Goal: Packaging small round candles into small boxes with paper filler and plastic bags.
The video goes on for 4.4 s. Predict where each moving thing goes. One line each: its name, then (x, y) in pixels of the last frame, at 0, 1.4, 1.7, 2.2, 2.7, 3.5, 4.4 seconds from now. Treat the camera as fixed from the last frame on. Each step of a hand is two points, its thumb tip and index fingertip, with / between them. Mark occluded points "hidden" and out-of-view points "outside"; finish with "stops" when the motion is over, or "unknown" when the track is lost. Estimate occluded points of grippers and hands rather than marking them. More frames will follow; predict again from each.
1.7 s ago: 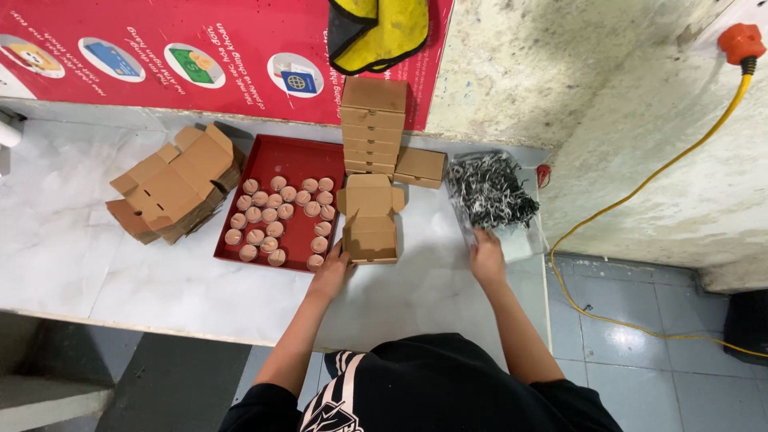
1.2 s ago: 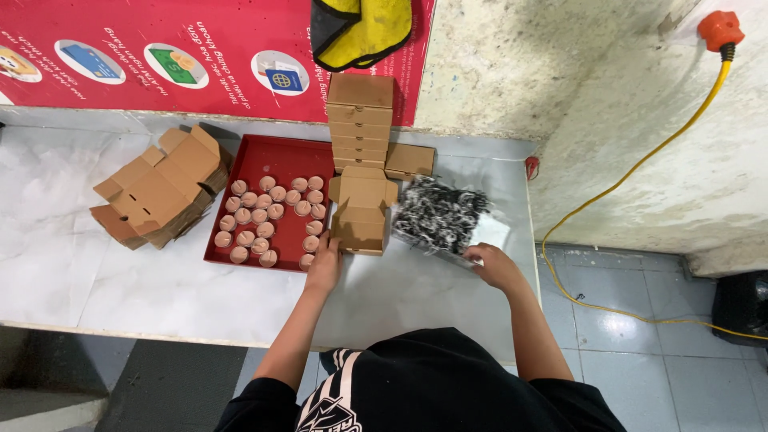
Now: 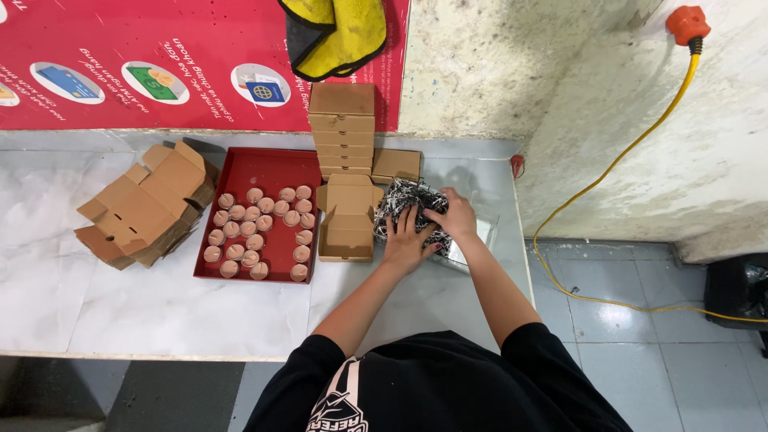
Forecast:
clump of dark shredded paper filler: hidden (423, 189) (344, 214) (337, 240) (347, 245) (343, 240) (333, 237)
left hand: (438, 246)/(432, 225) (403, 246)/(396, 210) (355, 231)/(342, 201) (322, 239)/(325, 221) (361, 257)/(350, 241) (372, 257)/(361, 243) (398, 249)/(390, 229)
right hand: (423, 209)/(441, 188) (421, 181)/(421, 184) (353, 208)/(355, 205) (354, 236)/(350, 227) (363, 237)/(357, 241) (427, 242)/(426, 217) (455, 241)/(464, 232)

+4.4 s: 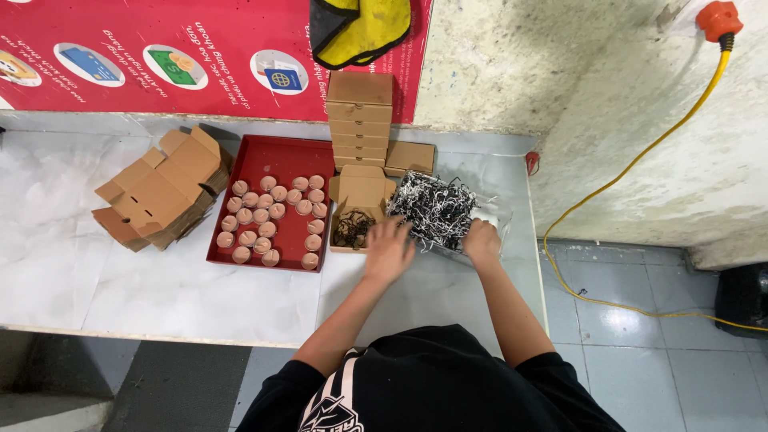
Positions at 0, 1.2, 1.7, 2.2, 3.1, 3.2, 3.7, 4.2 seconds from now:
small clear plastic bag: (484, 218) (432, 212) (365, 224) (358, 232) (320, 263) (316, 262) (280, 233) (221, 227)
left hand: (409, 241)/(402, 221) (405, 214)/(425, 229) (356, 227)/(365, 224) (354, 239)/(357, 238) (311, 247)/(307, 239) (303, 244)/(299, 236) (256, 225)/(255, 217) (213, 241)/(209, 235)
right hand: (465, 236)/(474, 227) (447, 223)/(448, 220) (419, 223)/(410, 221) (372, 238)/(367, 203) (329, 250)/(324, 241) (323, 248)/(321, 237) (314, 258)/(310, 252) (280, 266)/(273, 246)

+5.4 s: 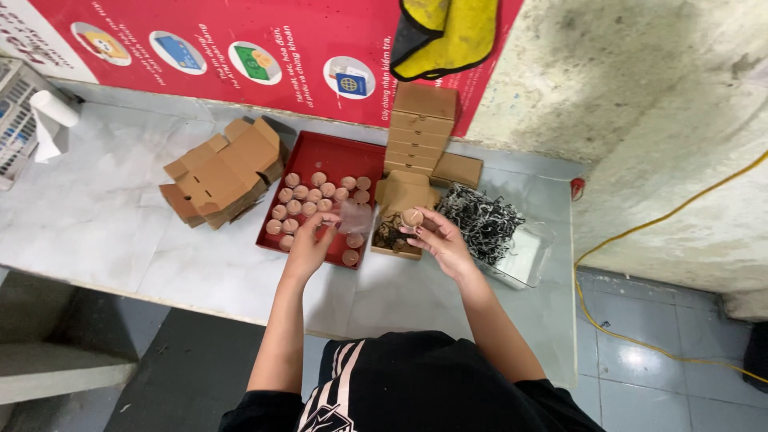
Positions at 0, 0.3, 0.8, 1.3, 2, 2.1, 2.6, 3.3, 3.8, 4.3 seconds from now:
small brown cardboard box with hinged lid: (398, 229) (398, 229) (398, 229) (398, 229) (398, 229) (398, 229) (398, 229) (411, 249) (414, 252) (426, 240)
clump of dark shredded paper filler: (394, 233) (394, 233) (394, 233) (394, 233) (394, 233) (394, 233) (394, 233) (394, 233) (415, 259) hidden
small clear plastic bag: (354, 217) (396, 226) (414, 236) (409, 230) (406, 234) (390, 228) (397, 234) (409, 254) (414, 255) hidden
small round pink candle: (412, 217) (417, 213) (417, 249) (418, 234) (414, 238) (396, 232) (406, 240) (417, 259) (424, 256) hidden
left hand: (332, 227)/(335, 219) (388, 240)/(392, 232) (398, 230)/(399, 221) (377, 228)/(380, 227) (383, 234)/(383, 231) (370, 228)/(369, 224) (380, 229)/(381, 227) (385, 261)/(372, 234) (402, 283)/(387, 237) (410, 276)/(383, 218)
right hand: (421, 229)/(417, 208) (428, 224)/(425, 198) (428, 217)/(422, 207) (451, 245)/(438, 235) (436, 238)/(440, 236) (424, 239)/(429, 240) (436, 248)/(439, 240) (444, 247)/(446, 237) (442, 241)/(438, 233) (462, 216)/(459, 202)

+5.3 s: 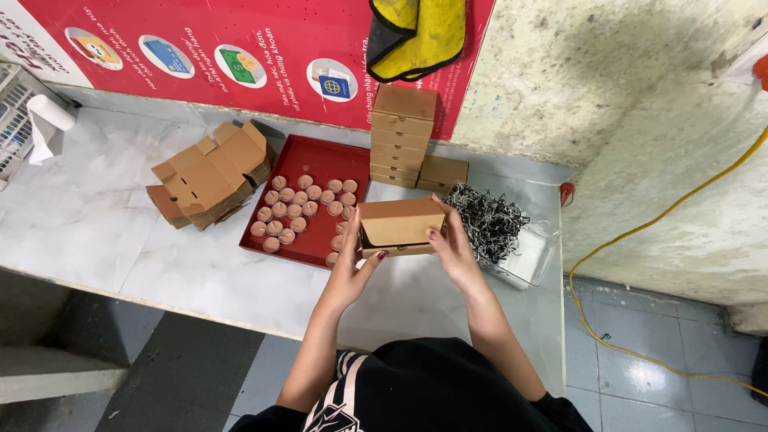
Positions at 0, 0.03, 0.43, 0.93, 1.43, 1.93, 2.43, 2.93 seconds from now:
small brown cardboard box with hinged lid: (402, 228) (402, 228) (394, 223) (435, 196) (447, 162) (444, 168) (439, 166) (436, 164)
clear plastic bin of shredded paper: (499, 236) (499, 236) (499, 236) (499, 236) (476, 235) stops
left hand: (383, 255)/(356, 208) (383, 255)/(356, 208) (359, 234)/(353, 207) (391, 223)/(388, 198) (429, 232)/(423, 234) (393, 199)/(370, 177) (379, 173)/(366, 159) (371, 171)/(363, 152)
right hand: (435, 231)/(434, 198) (430, 231)/(433, 197) (425, 232)/(425, 214) (453, 212)/(471, 188) (463, 168)/(477, 160) (463, 170)/(471, 171) (460, 160)/(464, 178) (452, 163)/(461, 165)

